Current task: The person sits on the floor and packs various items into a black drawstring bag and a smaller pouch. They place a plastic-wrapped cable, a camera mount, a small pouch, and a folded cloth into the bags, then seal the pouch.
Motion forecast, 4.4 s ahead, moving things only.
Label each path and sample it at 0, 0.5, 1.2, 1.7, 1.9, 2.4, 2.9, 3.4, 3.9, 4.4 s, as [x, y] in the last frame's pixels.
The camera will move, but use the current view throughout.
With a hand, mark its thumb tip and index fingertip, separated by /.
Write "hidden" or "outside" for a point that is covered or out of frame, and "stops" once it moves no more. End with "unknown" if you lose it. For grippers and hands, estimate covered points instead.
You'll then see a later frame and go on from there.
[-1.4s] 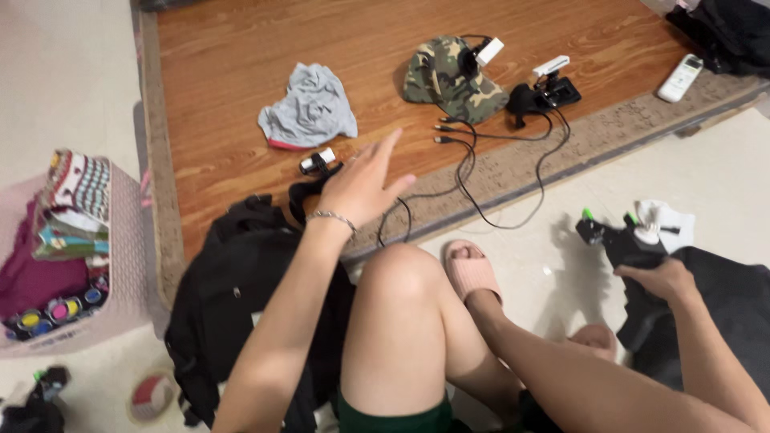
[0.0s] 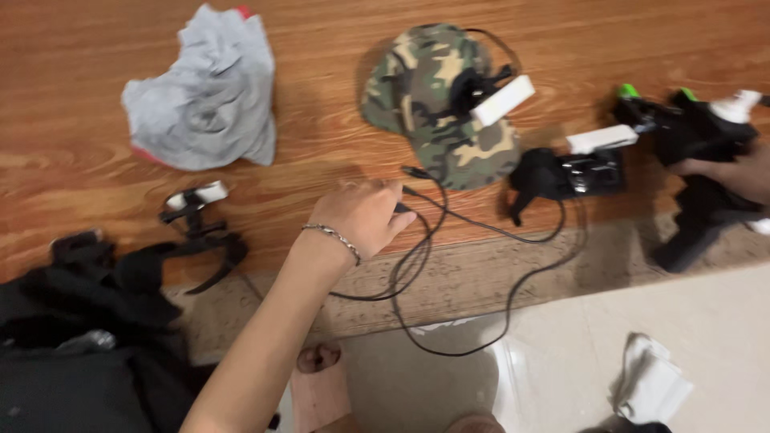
black strap mount with white camera and cable: [195, 235] [195, 235] [195, 235] [195, 235] [195, 235] [195, 235] [231, 205] [279, 206] [328, 201] [320, 193]
left hand: [411, 217]/[389, 201] [279, 256]/[261, 238] [141, 363]/[141, 329] [130, 405]/[94, 367] [100, 421]/[62, 384] [113, 325]/[79, 291] [178, 200]/[175, 186] [243, 197]/[233, 181] [301, 181]/[291, 163] [292, 176]/[283, 161]
right hand: [675, 173]/[683, 152] [649, 190]/[666, 162] outside [258, 385]/[310, 298] [258, 310]/[307, 256] [311, 257]/[332, 246] [239, 195]/[259, 190] [293, 196]/[306, 193] [335, 192]/[347, 184] [325, 186]/[335, 179]

